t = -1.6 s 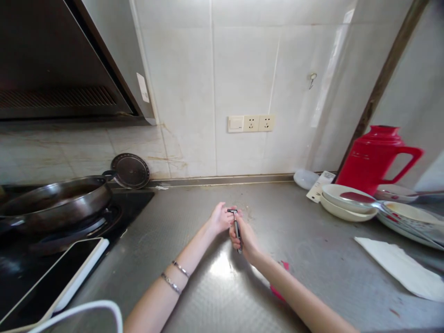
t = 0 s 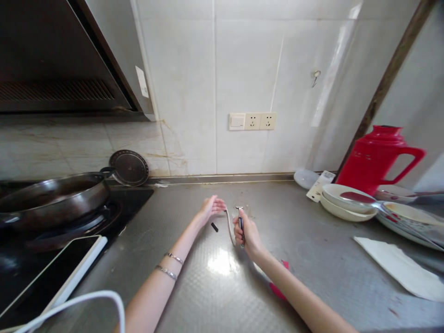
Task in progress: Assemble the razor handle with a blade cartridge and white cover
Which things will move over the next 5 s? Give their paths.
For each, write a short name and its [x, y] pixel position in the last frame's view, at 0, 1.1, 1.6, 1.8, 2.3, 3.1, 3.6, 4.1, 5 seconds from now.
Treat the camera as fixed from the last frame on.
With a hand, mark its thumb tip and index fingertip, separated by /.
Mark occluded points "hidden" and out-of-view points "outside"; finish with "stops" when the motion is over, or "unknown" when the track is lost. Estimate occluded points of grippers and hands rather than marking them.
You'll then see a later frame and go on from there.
black and silver razor handle: [241, 225] [224, 211] [217, 207] [219, 209] [221, 212] [222, 217] stops
white toothbrush: [230, 227] [230, 227] [230, 224] [228, 220] [248, 196] [242, 211] stops
left hand: [217, 196]/[224, 203] [232, 216]/[230, 215] [225, 211]/[224, 211] [226, 213]/[224, 213] [228, 219]/[227, 215] [228, 219]/[230, 220] stops
right hand: [241, 210]/[235, 222] [242, 209]/[244, 199] [228, 225]/[227, 217] [229, 227]/[225, 221] [257, 206]/[247, 196] [265, 220]/[244, 207] [264, 217]/[244, 204] [261, 218]/[241, 206] [259, 217]/[243, 206]

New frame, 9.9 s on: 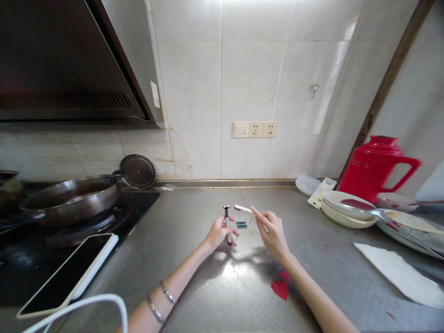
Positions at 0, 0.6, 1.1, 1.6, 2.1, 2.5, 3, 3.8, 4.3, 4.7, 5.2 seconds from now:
white toothbrush: [253, 212] [246, 214] [245, 212] [243, 215] [244, 215] [246, 215] [245, 218] [253, 210] [250, 223] [242, 227] [242, 230]
left hand: [236, 229]/[233, 221] [233, 222]/[231, 224] [231, 220]/[234, 228] [229, 218]/[231, 226] [231, 219]/[233, 227] [232, 220]/[235, 228] [231, 219]/[233, 228] stops
right hand: [259, 221]/[252, 209] [253, 222]/[246, 213] [255, 220]/[246, 211] [254, 222]/[244, 213] [254, 222]/[245, 213] [255, 221]/[245, 213] [255, 223]/[244, 215] [256, 220]/[252, 209] [250, 226]/[248, 230] [242, 229]/[241, 236] [243, 232]/[237, 239]

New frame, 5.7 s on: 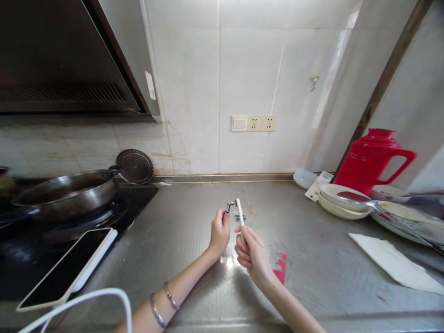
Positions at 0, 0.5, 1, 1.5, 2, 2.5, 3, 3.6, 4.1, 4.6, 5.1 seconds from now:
black and silver razor handle: [227, 212] [228, 215] [228, 215] [229, 215] [228, 215] [227, 214] [228, 214] [228, 214] [229, 222] stops
right hand: [242, 228]/[237, 234] [243, 230]/[238, 237] [246, 228]/[241, 234] [244, 229]/[240, 238] [243, 230]/[238, 239] [241, 232]/[235, 239] [241, 229]/[236, 235] [242, 234]/[236, 239] [249, 233]/[248, 218] [241, 235]/[240, 219] [243, 233]/[243, 217]

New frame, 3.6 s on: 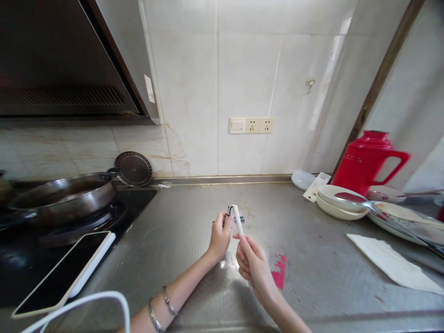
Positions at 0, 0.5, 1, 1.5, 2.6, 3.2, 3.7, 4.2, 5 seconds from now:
black and silver razor handle: [227, 216] [228, 224] [228, 225] [230, 227] [229, 215] stops
white toothbrush: [241, 232] [245, 228] [239, 227] [242, 222] [248, 229] [246, 228] [241, 230] [237, 237] [243, 234]
right hand: [240, 236]/[235, 241] [247, 235]/[247, 219] [240, 237]/[239, 221] [242, 235]/[242, 219] [248, 240]/[249, 224] [246, 236]/[241, 228] [240, 239]/[236, 231] [238, 245]/[232, 238] [242, 242]/[237, 237]

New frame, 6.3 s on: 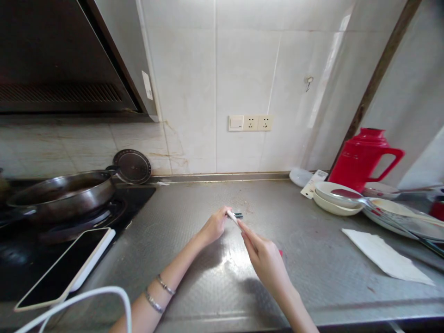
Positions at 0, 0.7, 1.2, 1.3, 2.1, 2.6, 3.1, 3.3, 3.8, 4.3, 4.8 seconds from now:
black and silver razor handle: [226, 214] [226, 215] [228, 216] [226, 216] [229, 216] [228, 216] [231, 217] [229, 221] stops
white toothbrush: [240, 225] [240, 227] [246, 224] [240, 228] [248, 226] [241, 227] [250, 224] [252, 217] [238, 214] [240, 211] [245, 208]
right hand: [246, 237]/[239, 221] [245, 237]/[239, 222] [250, 236]/[244, 222] [248, 238]/[242, 223] [251, 240]/[245, 225] [250, 242]/[245, 226] [255, 235]/[250, 222] [257, 227]/[253, 214] [245, 220]/[236, 210] [247, 218]/[239, 209] [249, 216]/[241, 207]

